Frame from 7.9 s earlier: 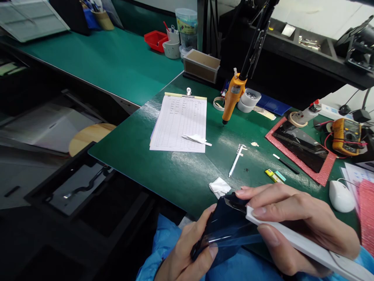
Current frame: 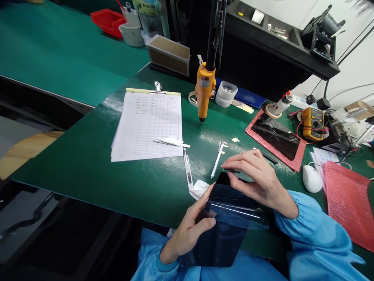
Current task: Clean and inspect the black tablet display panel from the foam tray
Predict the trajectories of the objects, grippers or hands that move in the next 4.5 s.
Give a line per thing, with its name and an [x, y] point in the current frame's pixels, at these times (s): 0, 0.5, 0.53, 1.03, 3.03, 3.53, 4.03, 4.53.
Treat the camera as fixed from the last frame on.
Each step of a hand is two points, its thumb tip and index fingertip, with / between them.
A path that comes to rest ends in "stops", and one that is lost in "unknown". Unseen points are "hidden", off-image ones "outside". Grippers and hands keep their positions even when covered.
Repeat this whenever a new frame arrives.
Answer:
black tablet display panel: [222, 222] [223, 223] [223, 224] [224, 223] hidden [198, 232] [203, 234] [210, 236]
small teal eraser: [229, 169] [233, 169] [235, 168] hidden [247, 158] stops
black pen-shaped tool: [267, 157] [267, 157] [267, 157] [267, 157] [267, 157] [266, 156] [275, 173] [201, 187]
right hand: [229, 170]/[222, 170] [231, 170]/[224, 170] [232, 168]/[225, 169] [241, 159]/[239, 160] [208, 179]/[203, 172] [256, 150]/[258, 152] [248, 160]/[245, 162] [207, 183]/[207, 185]

